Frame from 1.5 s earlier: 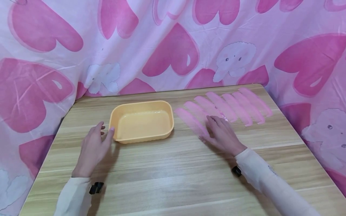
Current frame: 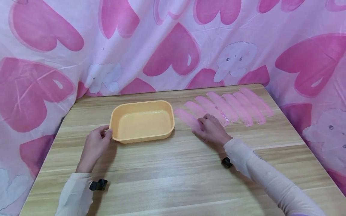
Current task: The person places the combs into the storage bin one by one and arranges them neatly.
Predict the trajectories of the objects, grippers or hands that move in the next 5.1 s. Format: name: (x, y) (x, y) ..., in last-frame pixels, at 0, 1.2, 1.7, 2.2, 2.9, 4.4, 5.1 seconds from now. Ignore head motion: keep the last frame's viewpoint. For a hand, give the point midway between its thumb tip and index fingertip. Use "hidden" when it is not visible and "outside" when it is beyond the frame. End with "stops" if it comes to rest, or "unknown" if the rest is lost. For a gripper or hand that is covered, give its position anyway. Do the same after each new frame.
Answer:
pink plastic comb: (194, 123) (191, 123) (191, 123) (192, 123) (193, 123) (197, 116) (185, 105)
right hand: (199, 131) (199, 132) (198, 131) (197, 130) (198, 130) (202, 122) (192, 111)

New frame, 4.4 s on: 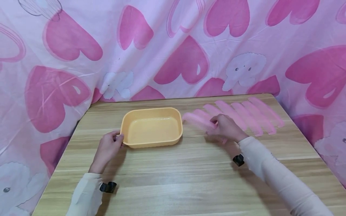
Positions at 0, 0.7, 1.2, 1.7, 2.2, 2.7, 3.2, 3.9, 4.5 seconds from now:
pink plastic comb: (204, 124) (194, 112) (173, 112) (157, 117) (151, 126) (153, 131) stops
right hand: (209, 129) (200, 118) (180, 117) (162, 119) (157, 126) (157, 132) (157, 133) (159, 119) (189, 103)

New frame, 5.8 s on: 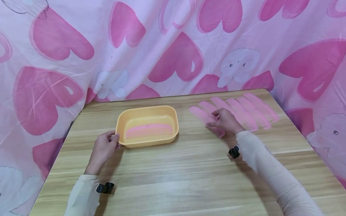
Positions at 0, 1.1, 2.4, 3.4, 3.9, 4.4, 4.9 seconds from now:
pink plastic comb: (208, 121) (206, 121) (201, 123) (201, 121) (201, 114) (194, 108) (173, 108)
right hand: (211, 120) (208, 123) (205, 124) (206, 124) (207, 116) (200, 109) (180, 110)

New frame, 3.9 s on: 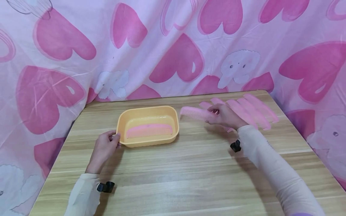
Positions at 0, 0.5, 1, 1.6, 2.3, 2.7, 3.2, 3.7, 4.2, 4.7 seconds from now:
pink plastic comb: (202, 115) (194, 108) (174, 109) (155, 115) (149, 124) (150, 128) stops
right hand: (208, 116) (200, 110) (181, 110) (160, 116) (153, 125) (154, 128) (154, 132) (153, 128) (163, 107) (191, 102)

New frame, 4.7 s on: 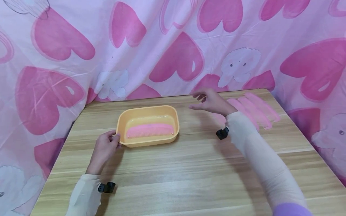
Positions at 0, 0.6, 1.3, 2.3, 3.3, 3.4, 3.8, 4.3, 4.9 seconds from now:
pink comb with shiny marks: (220, 119) (220, 119) (217, 114) (212, 116) (207, 120) (207, 120) (207, 121) (207, 120) (204, 111)
right hand: (191, 101) (214, 110) (217, 114) (211, 117) (209, 121) (209, 121) (209, 121) (209, 120) (208, 112)

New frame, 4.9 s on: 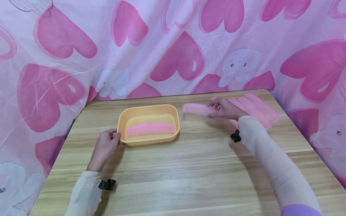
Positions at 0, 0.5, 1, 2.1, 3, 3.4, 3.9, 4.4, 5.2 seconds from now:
pink comb with shiny marks: (204, 110) (194, 106) (175, 106) (149, 121) (150, 128) stops
right hand: (208, 112) (198, 107) (181, 108) (152, 122) (153, 129) (152, 123) (166, 103) (195, 99) (225, 108)

